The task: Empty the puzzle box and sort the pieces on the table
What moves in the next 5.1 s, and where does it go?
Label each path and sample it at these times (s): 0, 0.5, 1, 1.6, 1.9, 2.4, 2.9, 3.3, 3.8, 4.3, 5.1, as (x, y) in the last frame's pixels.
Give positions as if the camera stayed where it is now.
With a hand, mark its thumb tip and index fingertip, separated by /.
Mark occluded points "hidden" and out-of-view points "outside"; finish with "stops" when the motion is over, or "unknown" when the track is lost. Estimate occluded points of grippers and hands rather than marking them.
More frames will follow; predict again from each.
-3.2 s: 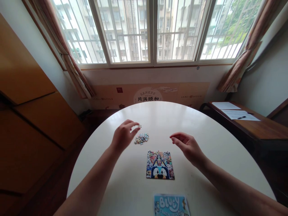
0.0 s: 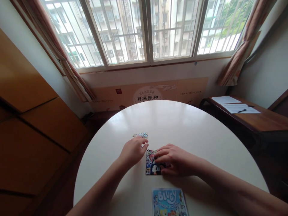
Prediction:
small jigsaw piece: hidden hidden hidden (150, 151) (151, 152) (151, 152) (146, 144) (136, 140) hidden hidden hidden
left hand: (148, 145)/(149, 144) (151, 153)/(152, 152) (150, 152)/(152, 151) (149, 151)/(152, 151) (148, 150)/(152, 151) (148, 150)/(151, 152) (145, 144)/(147, 144) (136, 139)/(136, 139) (150, 149)/(152, 149) (153, 153)/(155, 154) (151, 150)/(153, 152)
right hand: (163, 173)/(155, 167) (165, 171)/(158, 167) (165, 171)/(159, 165) (165, 172)/(159, 165) (165, 171)/(158, 166) (165, 170)/(159, 165) (164, 167)/(154, 158) (164, 166)/(154, 158) (163, 162)/(153, 156) (163, 163)/(153, 157) (162, 165)/(153, 158)

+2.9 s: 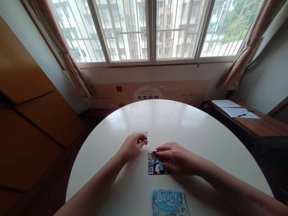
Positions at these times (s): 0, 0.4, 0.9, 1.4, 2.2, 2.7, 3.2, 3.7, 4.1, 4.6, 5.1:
small jigsaw piece: (146, 142) (135, 137) hidden hidden hidden hidden hidden hidden hidden hidden hidden
small dark jigsaw piece: hidden hidden hidden hidden hidden hidden hidden (157, 148) (159, 150) (150, 140) hidden
left hand: (145, 142)/(147, 142) (135, 136)/(135, 137) (150, 147)/(152, 147) (152, 151)/(155, 152) (151, 148)/(153, 150) (151, 149)/(154, 151) (153, 148)/(155, 150) (153, 148)/(154, 150) (156, 150)/(157, 151) (147, 140)/(148, 141) (134, 132)/(133, 132)
right hand: (164, 166)/(154, 157) (164, 165)/(154, 157) (163, 161)/(153, 154) (163, 162)/(153, 155) (163, 164)/(153, 157) (163, 164)/(155, 157) (163, 163)/(155, 154) (163, 156)/(160, 153) (159, 155)/(159, 150) (160, 157)/(161, 155) (160, 156)/(161, 155)

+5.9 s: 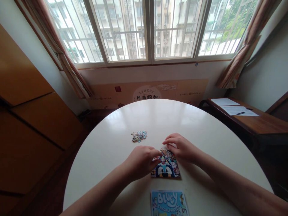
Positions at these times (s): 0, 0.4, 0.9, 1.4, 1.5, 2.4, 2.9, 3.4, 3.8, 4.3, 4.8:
left hand: (159, 161)/(162, 159) (160, 163)/(160, 163) (160, 163)/(162, 163) (158, 163)/(164, 162) (158, 163)/(163, 162) (159, 164)/(164, 162) (157, 165)/(169, 158) stops
right hand: (167, 146)/(162, 146) (165, 151)/(161, 151) (165, 151)/(163, 152) (167, 150)/(160, 147) (167, 151)/(159, 147) (170, 150)/(161, 145) (173, 151)/(170, 153) (172, 150)/(167, 148) (172, 150)/(168, 147) (171, 149)/(166, 145) (171, 147)/(165, 142)

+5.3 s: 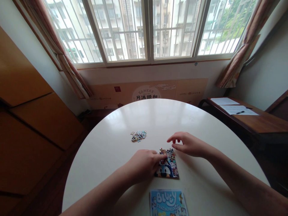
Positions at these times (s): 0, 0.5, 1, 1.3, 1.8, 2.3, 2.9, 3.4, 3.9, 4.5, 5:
small blue jigsaw piece: hidden (171, 149) (169, 144) (160, 140) stops
left hand: (157, 163)/(168, 159) (156, 164)/(168, 158) (156, 163)/(167, 157) (156, 163)/(167, 157) (159, 151)/(162, 146) (159, 150)/(162, 150) (158, 151)/(161, 151) (156, 150)/(159, 147) (159, 159)/(165, 161) stops
right hand: (173, 146)/(168, 144) (173, 151)/(170, 151) (171, 146)/(169, 146) (166, 139)/(161, 132) (169, 153)/(166, 151) (167, 152)/(165, 152) (167, 154)/(165, 155) (168, 154)/(164, 155) (168, 152)/(163, 151) (168, 152)/(162, 152) (167, 153)/(160, 153)

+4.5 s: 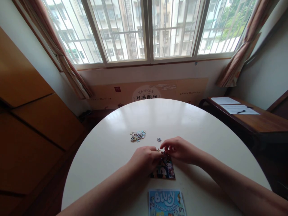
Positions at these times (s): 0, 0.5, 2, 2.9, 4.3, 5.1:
left hand: (158, 160)/(165, 159) (160, 160)/(165, 159) (159, 159)/(162, 160) (154, 154)/(158, 153) stops

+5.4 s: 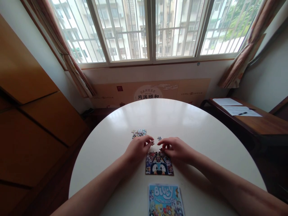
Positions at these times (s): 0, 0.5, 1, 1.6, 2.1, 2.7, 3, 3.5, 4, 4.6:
left hand: (151, 144)/(154, 142) (137, 133)/(139, 131) (156, 154)/(162, 156) (155, 155)/(163, 156) (155, 157)/(164, 157) (156, 157)/(164, 157) (156, 157)/(164, 157) (157, 157)/(164, 157) (155, 156)/(164, 157) (156, 157)/(162, 159)
right hand: (166, 150)/(157, 146) (167, 150)/(160, 147) (167, 149)/(159, 145) (166, 150)/(158, 144) (166, 151)/(157, 143) (166, 149)/(156, 140) (165, 149)/(155, 142) (165, 149)/(154, 145) (167, 149)/(158, 145) (164, 151)/(159, 152)

